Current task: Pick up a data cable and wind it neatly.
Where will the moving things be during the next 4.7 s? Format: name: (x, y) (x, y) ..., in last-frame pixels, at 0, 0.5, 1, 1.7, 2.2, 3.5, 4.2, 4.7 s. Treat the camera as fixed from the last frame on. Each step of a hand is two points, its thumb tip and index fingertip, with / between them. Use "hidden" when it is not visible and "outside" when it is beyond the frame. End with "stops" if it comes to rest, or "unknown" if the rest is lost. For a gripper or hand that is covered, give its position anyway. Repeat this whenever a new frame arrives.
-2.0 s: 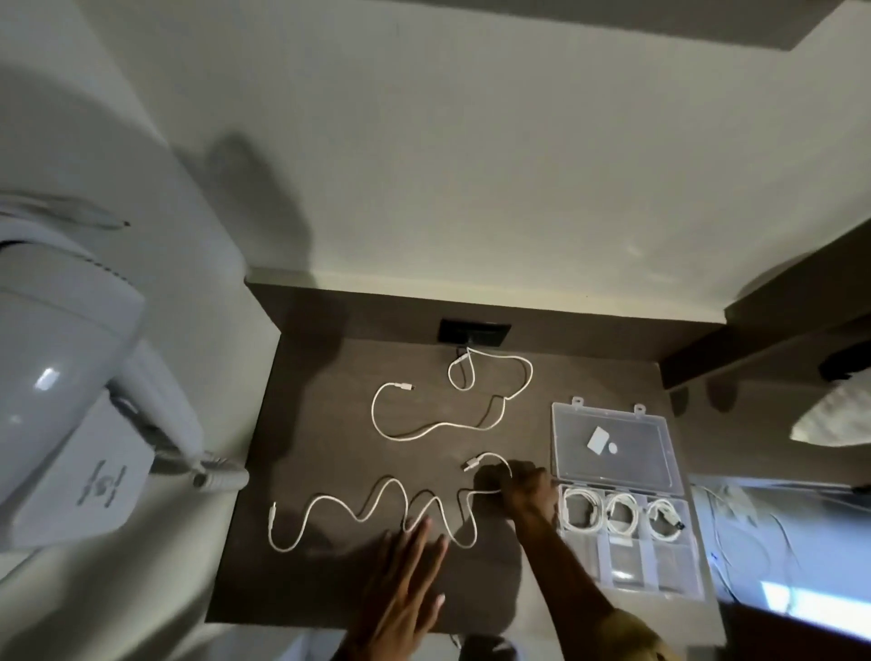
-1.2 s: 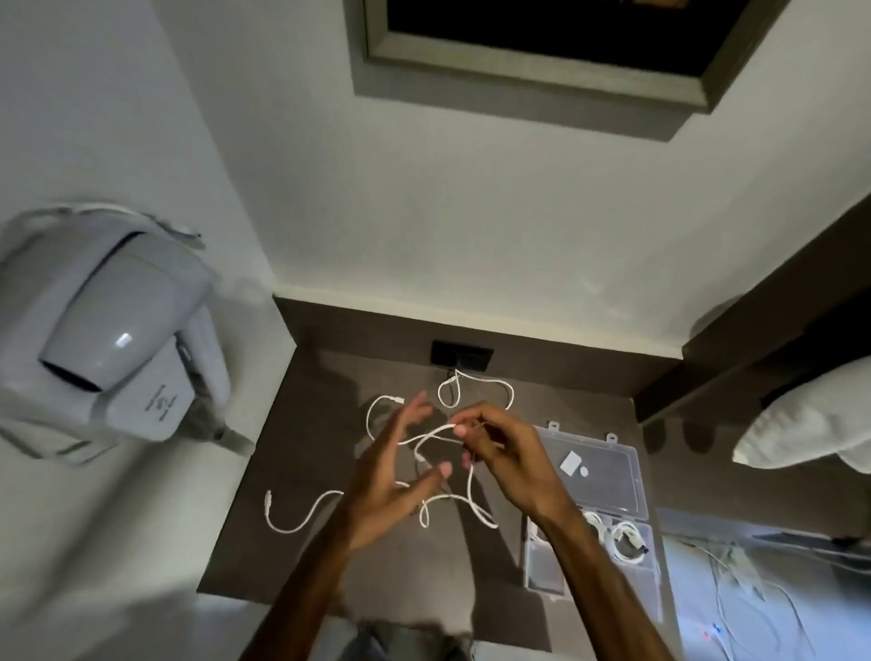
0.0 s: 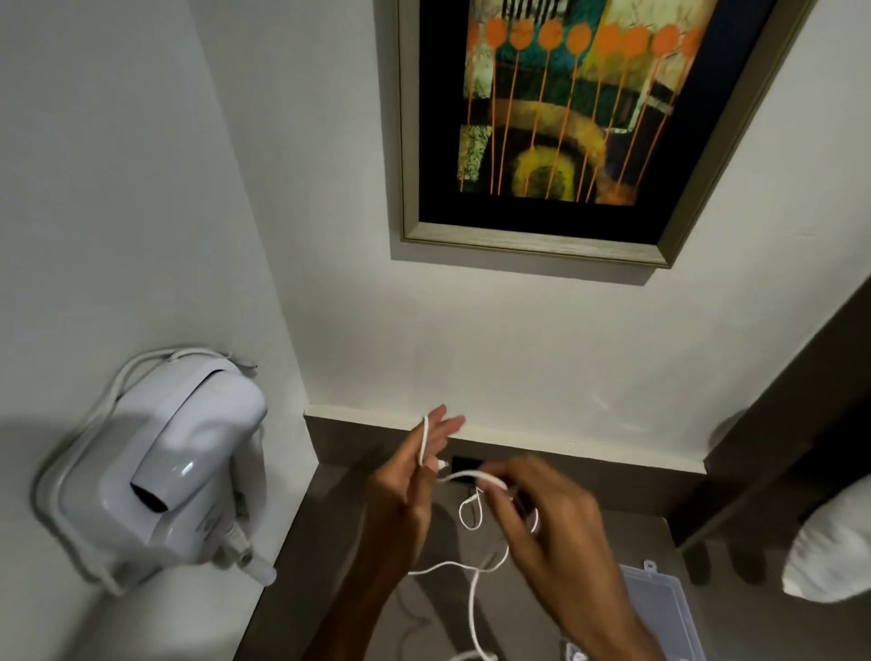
white data cable: (479, 480) (448, 461) (490, 454) (458, 444) (435, 425) (495, 510) (495, 488) (505, 505)
left hand: (433, 457)/(445, 412) (407, 414)/(460, 402) (463, 467)/(525, 462) (434, 414)/(472, 430) (389, 389)/(460, 387) (470, 442)/(537, 489) (511, 486)/(525, 507) (505, 484)/(514, 460)
right hand: (481, 486)/(475, 485) (441, 529)/(436, 551) (513, 418)/(511, 417) (486, 436)/(481, 434) (440, 496)/(430, 507) (507, 491)/(496, 474) (509, 463)/(496, 457) (522, 464)/(521, 463)

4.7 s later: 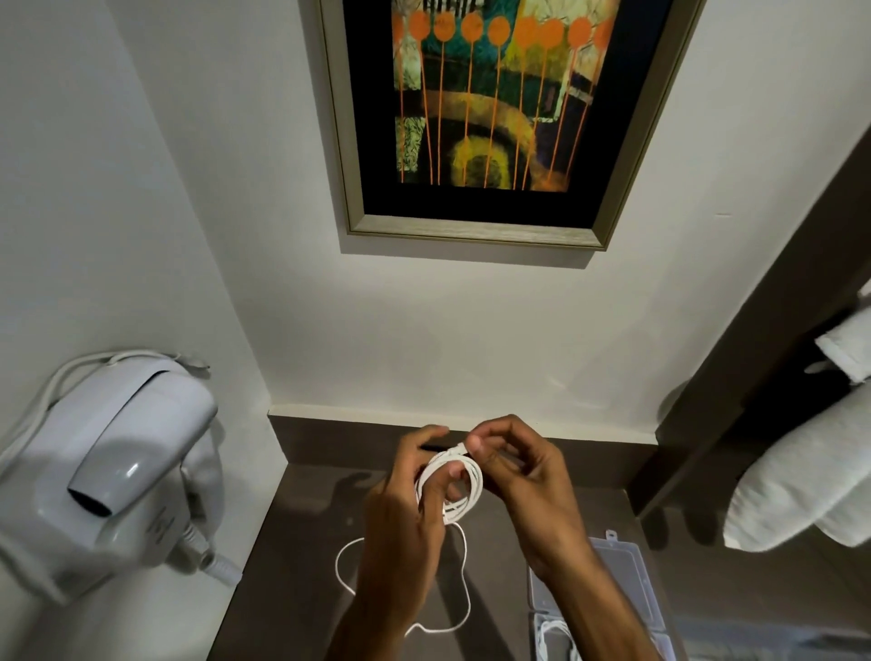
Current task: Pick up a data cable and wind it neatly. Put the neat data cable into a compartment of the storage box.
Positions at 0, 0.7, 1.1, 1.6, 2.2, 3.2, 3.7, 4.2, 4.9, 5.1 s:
white data cable: (452, 482) (451, 472) (474, 477) (473, 483) (499, 498) outside outside outside outside outside
left hand: (451, 462)/(457, 439) (457, 449)/(459, 451) (448, 453)/(466, 440) (471, 469)/(489, 462) (492, 482)/(501, 467) outside outside outside (487, 656)/(486, 639) (416, 627)/(424, 608)
right hand: (469, 443)/(469, 443) (463, 478)/(466, 454) (493, 465)/(486, 442) (501, 465)/(492, 443) (530, 491)/(521, 463) outside outside outside (540, 636)/(538, 625) (460, 555)/(454, 544)

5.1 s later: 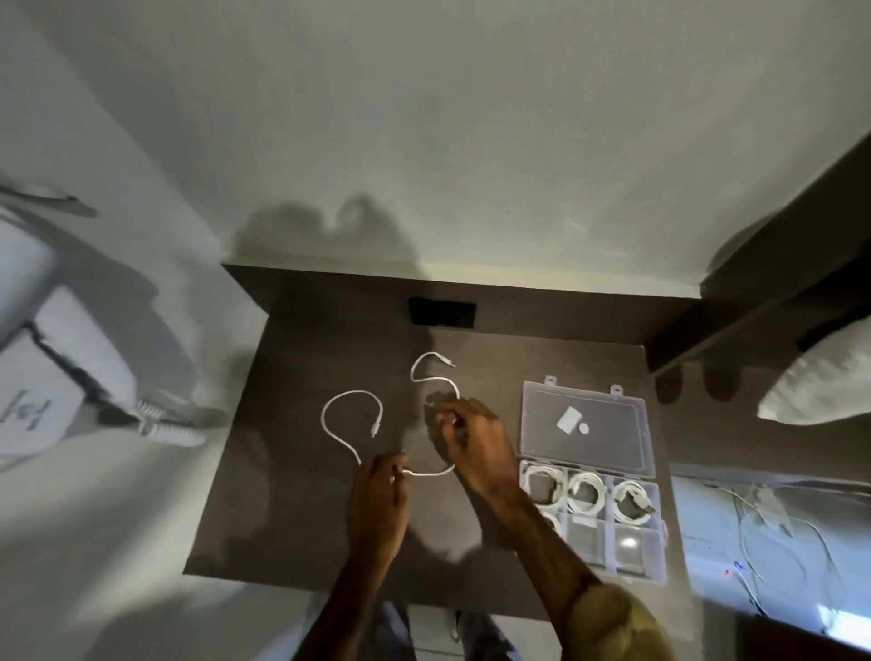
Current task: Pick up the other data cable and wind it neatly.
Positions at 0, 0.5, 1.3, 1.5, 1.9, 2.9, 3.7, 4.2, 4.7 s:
white data cable: (411, 457) (391, 467) (347, 418) (330, 352) (297, 353) (340, 379) (319, 330) (285, 315) (352, 340)
left hand: (397, 478)/(406, 461) (308, 444)/(303, 425) (282, 371)/(308, 367) (305, 398)/(319, 411) (259, 314)/(304, 273) (342, 351)/(381, 339) (319, 334)/(353, 285) (79, 280)/(297, 246) (268, 305)/(377, 317)
right hand: (443, 417)/(438, 405) (374, 412)/(367, 413) (326, 385)/(315, 393) (352, 327)/(338, 332) (345, 370)/(336, 390) (348, 340)/(369, 323) (342, 358)/(343, 353) (340, 394)/(319, 395) (397, 280)/(390, 263)

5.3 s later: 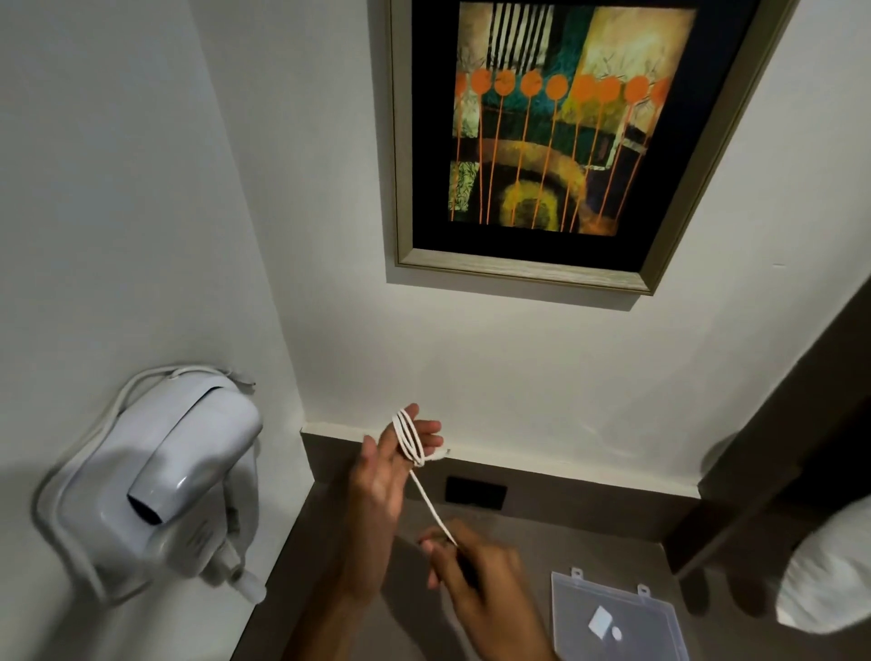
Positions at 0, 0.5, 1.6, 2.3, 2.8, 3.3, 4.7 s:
white data cable: (411, 443) (477, 493) (498, 504) (488, 509) (493, 505) stops
left hand: (398, 425)/(424, 418) (430, 466)/(509, 476) (492, 492)/(518, 511) (488, 485)/(512, 513) (498, 501)/(525, 508) (493, 494)/(504, 530) (487, 487)/(454, 428)
right hand: (426, 541)/(418, 550) (502, 450)/(488, 458) (494, 474)/(467, 468) (507, 508)/(495, 486) (501, 507)/(500, 479) (506, 513)/(498, 482) (513, 498)/(508, 474)

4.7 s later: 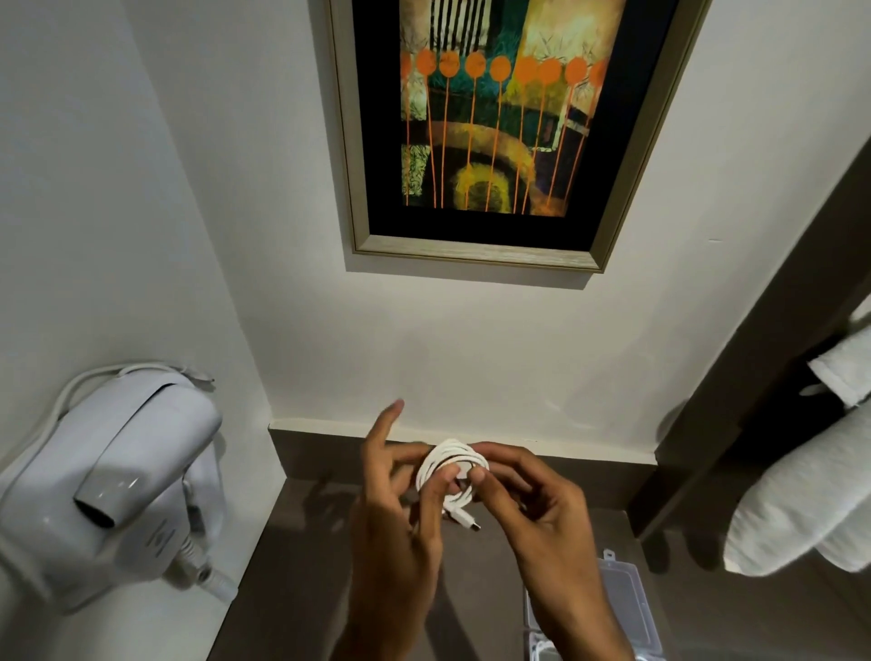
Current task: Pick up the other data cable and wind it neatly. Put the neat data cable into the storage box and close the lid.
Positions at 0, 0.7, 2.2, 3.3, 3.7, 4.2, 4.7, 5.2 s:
white data cable: (452, 477) (449, 492) (663, 624) (708, 641) (707, 645) (708, 604) stops
left hand: (447, 463)/(412, 408) (442, 481)/(450, 466) outside/(570, 660) outside outside outside (515, 530)/(534, 550) outside/(558, 624)
right hand: (473, 471)/(467, 449) (470, 485)/(470, 469) outside outside outside outside outside outside/(665, 660)

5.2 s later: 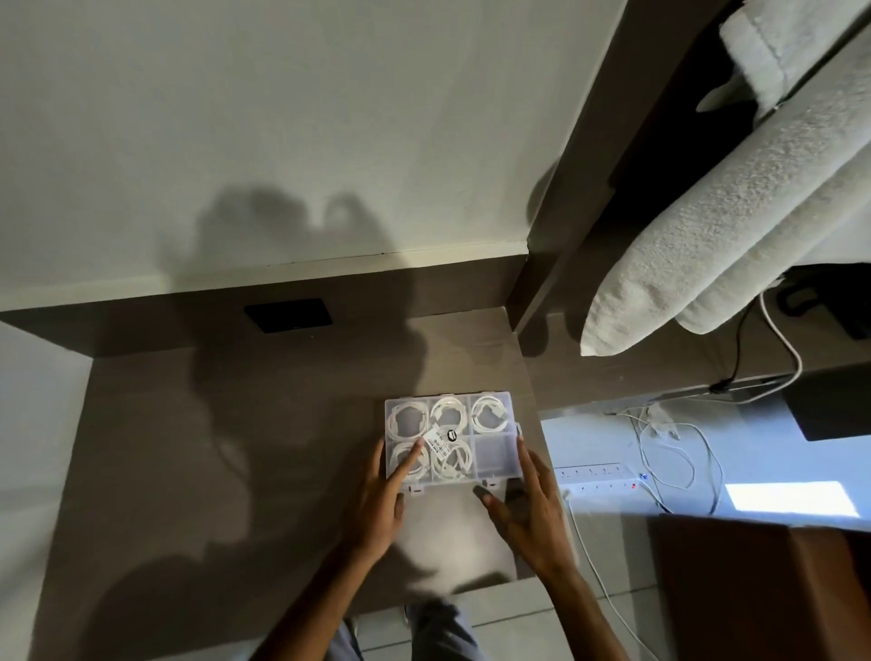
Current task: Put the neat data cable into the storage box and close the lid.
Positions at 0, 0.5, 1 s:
clear plastic compartment box with hinged lid: (452, 439) (451, 439) (453, 403)
left hand: (403, 497)/(417, 438) (434, 509)/(422, 457) (431, 463)/(421, 413)
right hand: (482, 500)/(520, 441) (494, 491)/(500, 440) (491, 453)/(499, 400)

